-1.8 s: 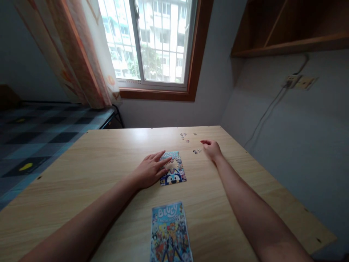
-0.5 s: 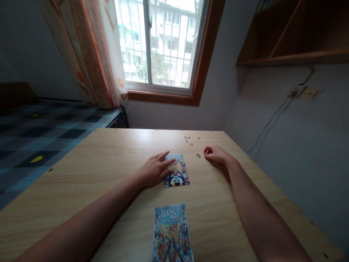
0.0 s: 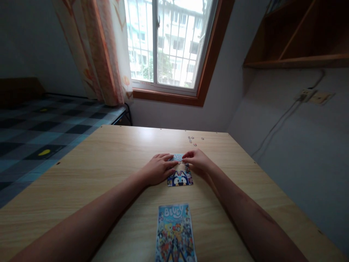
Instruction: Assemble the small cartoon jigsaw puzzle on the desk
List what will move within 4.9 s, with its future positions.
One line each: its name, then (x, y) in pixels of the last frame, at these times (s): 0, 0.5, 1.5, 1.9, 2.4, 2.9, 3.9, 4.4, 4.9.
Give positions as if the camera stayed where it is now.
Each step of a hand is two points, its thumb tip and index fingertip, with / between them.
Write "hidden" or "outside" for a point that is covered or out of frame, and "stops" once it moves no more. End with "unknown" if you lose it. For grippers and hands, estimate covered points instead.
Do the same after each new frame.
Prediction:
dark blue patterned jigsaw piece: (202, 156) (202, 156) (202, 156) (202, 156) (204, 157) (203, 157) (200, 155) (198, 154) (185, 165)
left hand: (175, 170)/(179, 164) (175, 171)/(180, 165) (167, 158)/(168, 148) (167, 160)/(167, 154) (170, 161)/(169, 156) (170, 161)/(169, 154) (169, 161)/(169, 155) (170, 160)/(169, 155) (177, 165)/(178, 164)
right hand: (183, 161)/(182, 160) (183, 162)/(180, 159) (214, 152)/(212, 143) (209, 152)/(205, 146) (204, 156)/(206, 156) (206, 159)/(204, 158) (201, 156)/(201, 154) (200, 155)/(200, 153) (186, 167)/(187, 164)

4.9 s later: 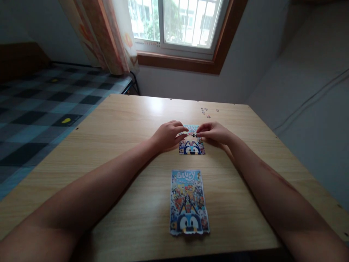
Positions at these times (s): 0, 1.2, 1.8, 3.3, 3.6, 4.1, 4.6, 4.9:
dark blue patterned jigsaw piece: (195, 135) (189, 137) (188, 140) hidden hidden hidden hidden hidden
left hand: (187, 134)/(188, 133) (185, 142)/(186, 136) (185, 142)/(188, 140) (184, 141)/(186, 141) (184, 137)/(186, 136) (177, 126)/(179, 123) (174, 125)/(178, 121) (174, 125)/(178, 120)
right hand: (196, 136)/(197, 134) (191, 138)/(189, 138) (191, 139)/(188, 139) (216, 122)/(212, 118) (210, 123)/(209, 116) (212, 120)/(211, 119) stops

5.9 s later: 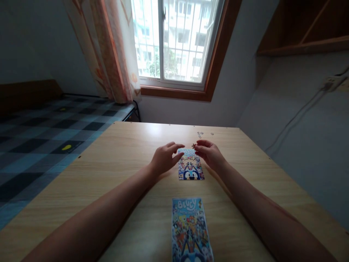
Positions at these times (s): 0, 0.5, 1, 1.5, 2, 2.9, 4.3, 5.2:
small multicolored jigsaw piece: (194, 146) (186, 150) (186, 152) (186, 154) (183, 160) (183, 163) hidden hidden
left hand: (183, 153)/(184, 147) (183, 154)/(183, 151) (184, 154)/(183, 152) (183, 156)/(183, 156) (181, 161)/(182, 159) (182, 162)/(182, 160) (187, 162)/(183, 156) (179, 157)/(175, 147)
right hand: (195, 147)/(198, 143) (189, 152)/(191, 150) (187, 153)/(188, 150) (188, 158)/(186, 154) (187, 161)/(183, 160) (186, 164)/(184, 165) (208, 148)/(204, 145) (208, 141)/(213, 136)

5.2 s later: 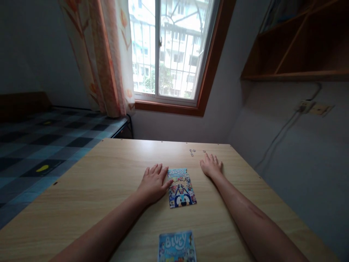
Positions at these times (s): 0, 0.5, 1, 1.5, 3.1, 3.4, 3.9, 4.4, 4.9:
small multicolored jigsaw piece: (191, 150) (191, 150) (191, 150) hidden (194, 151) (204, 150) (200, 158) (177, 180) (175, 184)
left hand: (171, 180)/(167, 168) (172, 184)/(169, 169) (170, 179)/(169, 168) (165, 171)/(165, 165) (167, 169)/(167, 164) (166, 169)/(166, 165) (170, 177)/(171, 172) (172, 185)/(175, 178) (172, 186)/(175, 178)
right hand: (201, 160)/(206, 154) (202, 153)/(206, 148) (207, 150)/(207, 146) (192, 149)/(192, 150) (194, 151)/(196, 150) (204, 142)/(206, 145) (199, 157)/(201, 156) (177, 181)/(177, 180) (176, 183)/(174, 185)

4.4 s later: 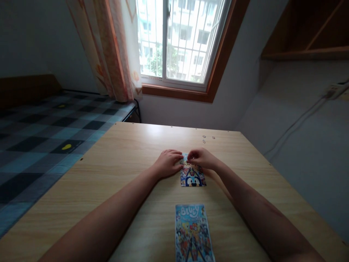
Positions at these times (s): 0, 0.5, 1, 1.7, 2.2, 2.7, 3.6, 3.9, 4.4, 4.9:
small multicolored jigsaw piece: (213, 138) (213, 138) (213, 138) (213, 138) (213, 138) (213, 138) (214, 138) (215, 140) (218, 153) (206, 157)
left hand: (183, 166)/(185, 159) (183, 167)/(185, 160) (183, 165)/(185, 159) (186, 168)/(187, 165) (186, 167)/(189, 167) (186, 168)/(186, 168) (182, 154)/(184, 155) (182, 153)/(183, 154) (183, 155)/(184, 157) (181, 156)/(183, 157)
right hand: (187, 162)/(187, 161) (187, 164)/(184, 165) (188, 156)/(187, 156) (215, 141)/(212, 138) (212, 143)/(211, 136) (212, 144)/(217, 136) (214, 139)/(215, 138) (216, 141)/(216, 140) (218, 147)/(220, 145) (206, 158)/(204, 156)

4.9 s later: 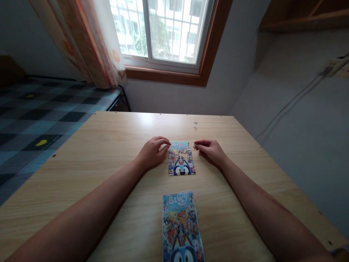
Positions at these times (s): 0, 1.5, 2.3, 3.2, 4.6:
small multicolored jigsaw piece: (195, 146) (195, 146) (191, 154) (191, 152) (179, 155)
left hand: (168, 146)/(171, 147) (168, 150)/(171, 151) (176, 157)/(177, 153) (177, 161)/(178, 151) (176, 161)/(177, 153)
right hand: (195, 147)/(194, 144) (195, 149)/(193, 147) (194, 154)/(192, 155) (193, 153)/(191, 153) (184, 157)/(180, 157)

